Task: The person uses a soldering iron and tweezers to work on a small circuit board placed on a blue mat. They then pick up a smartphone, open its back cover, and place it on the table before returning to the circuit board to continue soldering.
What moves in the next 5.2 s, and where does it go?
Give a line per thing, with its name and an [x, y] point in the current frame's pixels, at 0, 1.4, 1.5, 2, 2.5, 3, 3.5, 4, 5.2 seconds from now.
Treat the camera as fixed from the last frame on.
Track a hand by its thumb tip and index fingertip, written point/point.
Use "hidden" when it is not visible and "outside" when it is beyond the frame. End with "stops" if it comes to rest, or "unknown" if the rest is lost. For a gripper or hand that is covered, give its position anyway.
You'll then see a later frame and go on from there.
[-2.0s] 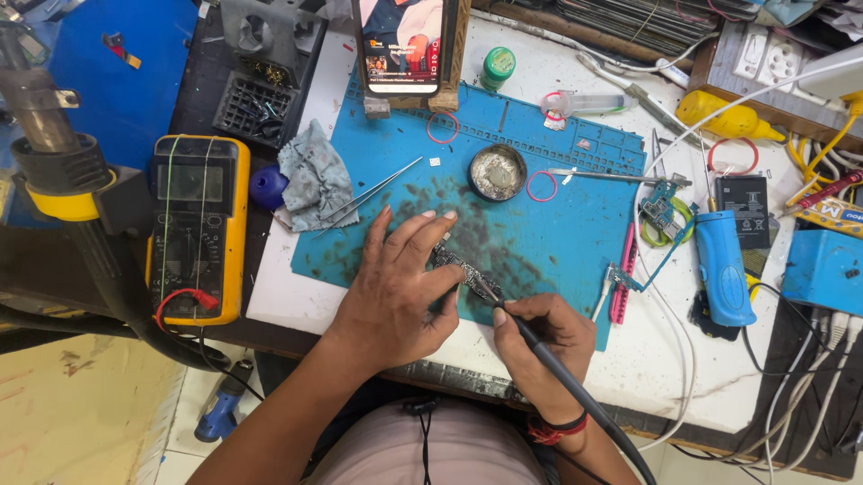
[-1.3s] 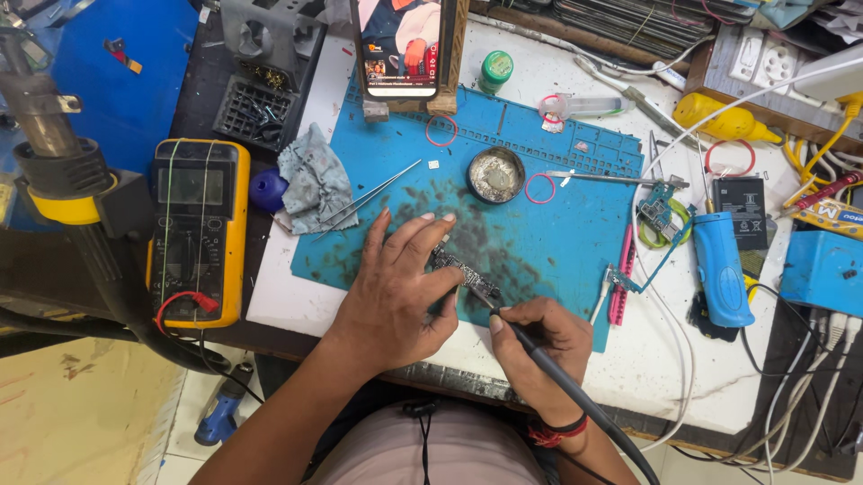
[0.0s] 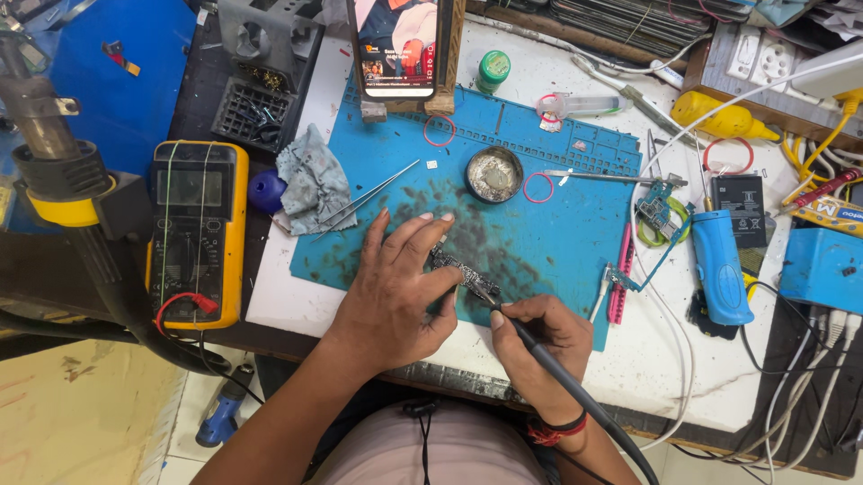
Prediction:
black soldering iron: [553, 368] [557, 364] [559, 365] [569, 357] [553, 359] [545, 372] [546, 375] [544, 370] [542, 367]
left hand: [450, 299]/[454, 279] [452, 301]/[453, 280] [451, 299]/[454, 278] [456, 297]/[449, 262] [453, 313]/[450, 263] [448, 305]/[441, 277] stops
right hand: [498, 314]/[507, 313] [507, 306]/[516, 295] [519, 297]/[525, 279] [552, 309]/[560, 275] [510, 311]/[520, 301] [494, 325]/[505, 321] stops

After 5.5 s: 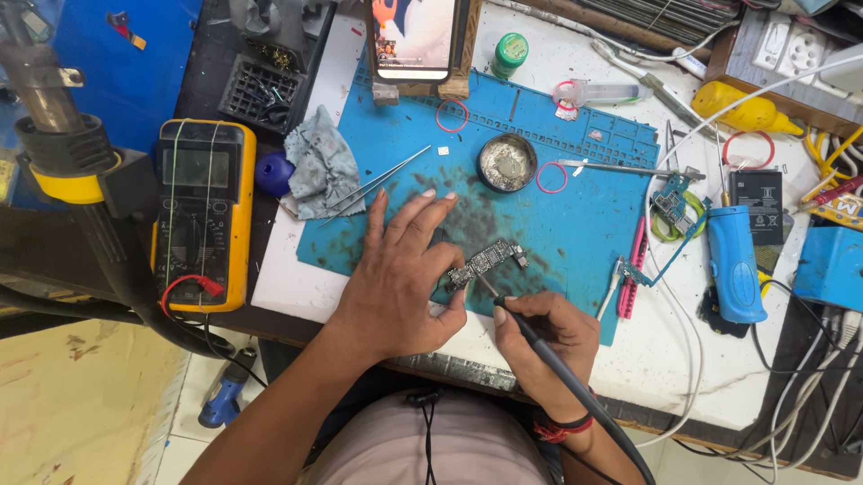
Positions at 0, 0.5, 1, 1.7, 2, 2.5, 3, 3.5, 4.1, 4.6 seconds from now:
small dark circuit board: [484, 261] [484, 261] [483, 261] [483, 260] [483, 260] [485, 262] [485, 270] [484, 280] [484, 280] [477, 268]
left hand: [457, 294]/[453, 266] [459, 293]/[454, 266] [459, 294]/[453, 267] [460, 293]/[453, 266] [460, 292]/[453, 265] [461, 293]/[454, 265] [460, 299]/[456, 268] [432, 299]/[440, 273] [94, 367]/[134, 177] [452, 295]/[450, 251]
right hand: [501, 312]/[510, 307] [501, 311]/[510, 306] [500, 311]/[507, 305] [499, 308]/[508, 301] [497, 310]/[506, 302] [507, 303]/[515, 295] [507, 305]/[516, 295] [514, 307]/[524, 296] [514, 311]/[524, 300] [507, 303]/[515, 293]

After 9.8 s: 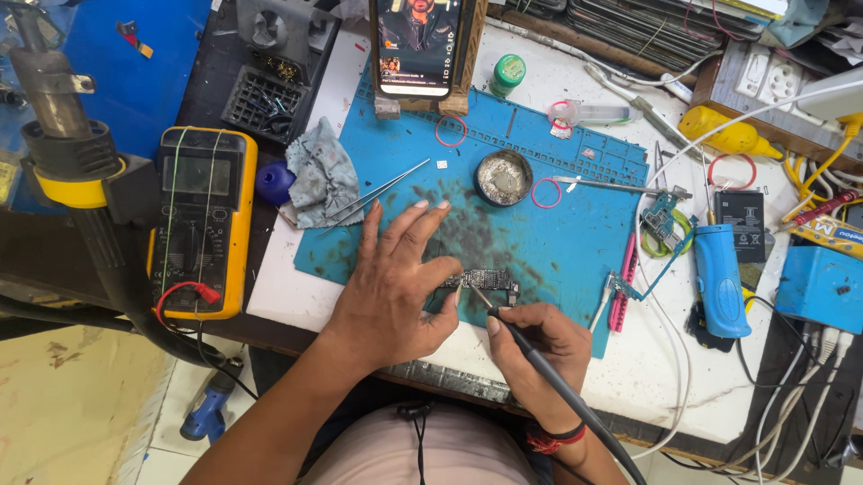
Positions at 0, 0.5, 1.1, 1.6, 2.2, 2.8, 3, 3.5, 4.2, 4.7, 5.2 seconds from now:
small dark circuit board: [480, 280] [480, 279] [480, 280] [480, 280] [475, 277] [473, 264] [476, 263] [469, 265] [464, 278] stops
left hand: [453, 299]/[451, 271] [453, 299]/[451, 274] [453, 300]/[452, 273] [453, 299]/[451, 271] [453, 298]/[439, 271] [459, 317]/[469, 251] [467, 311]/[472, 242] [469, 307]/[479, 251] [447, 302]/[457, 272] [457, 301]/[459, 275] [456, 302]/[457, 278]
right hand: [493, 322]/[502, 317] [495, 319]/[503, 314] [493, 319]/[501, 312] [494, 319]/[502, 314] [507, 320]/[515, 313] [516, 316]/[527, 310] [519, 319]/[529, 313] [517, 322]/[526, 316] [501, 326]/[511, 324] stops

